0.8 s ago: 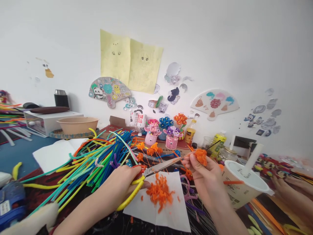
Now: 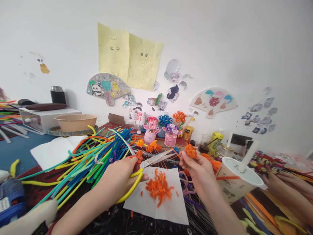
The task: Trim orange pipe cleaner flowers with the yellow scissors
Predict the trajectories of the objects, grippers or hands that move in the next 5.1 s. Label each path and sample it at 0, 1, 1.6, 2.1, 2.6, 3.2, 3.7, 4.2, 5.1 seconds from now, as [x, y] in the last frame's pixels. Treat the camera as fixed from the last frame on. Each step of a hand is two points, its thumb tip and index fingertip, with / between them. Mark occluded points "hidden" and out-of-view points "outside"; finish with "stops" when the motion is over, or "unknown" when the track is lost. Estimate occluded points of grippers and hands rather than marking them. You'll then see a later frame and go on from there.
orange pipe cleaner flower: [191, 152] [192, 154] [193, 155] [187, 151] [185, 152] [182, 153] [182, 153] [182, 152] [182, 157]
left hand: [144, 176]/[137, 171] [151, 176]/[136, 181] [151, 177]/[137, 181] [148, 176]/[134, 184] [145, 176]/[138, 175] [149, 178]/[136, 181] [149, 179]/[136, 183] [145, 178]/[136, 179] [144, 170]/[133, 171]
right hand: [183, 153]/[182, 154] [183, 156]/[184, 153] [184, 156]/[183, 154] [184, 154]/[186, 139] [181, 154]/[183, 146] [178, 158]/[180, 149] [179, 156]/[180, 149] [180, 155]/[181, 148] [180, 149]/[180, 168]

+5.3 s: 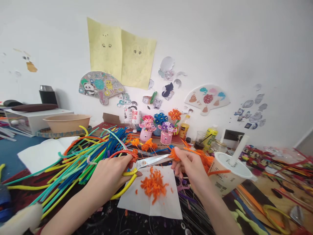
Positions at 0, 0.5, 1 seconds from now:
left hand: [137, 170]/[127, 171] [140, 171]/[127, 176] [138, 176]/[128, 177]

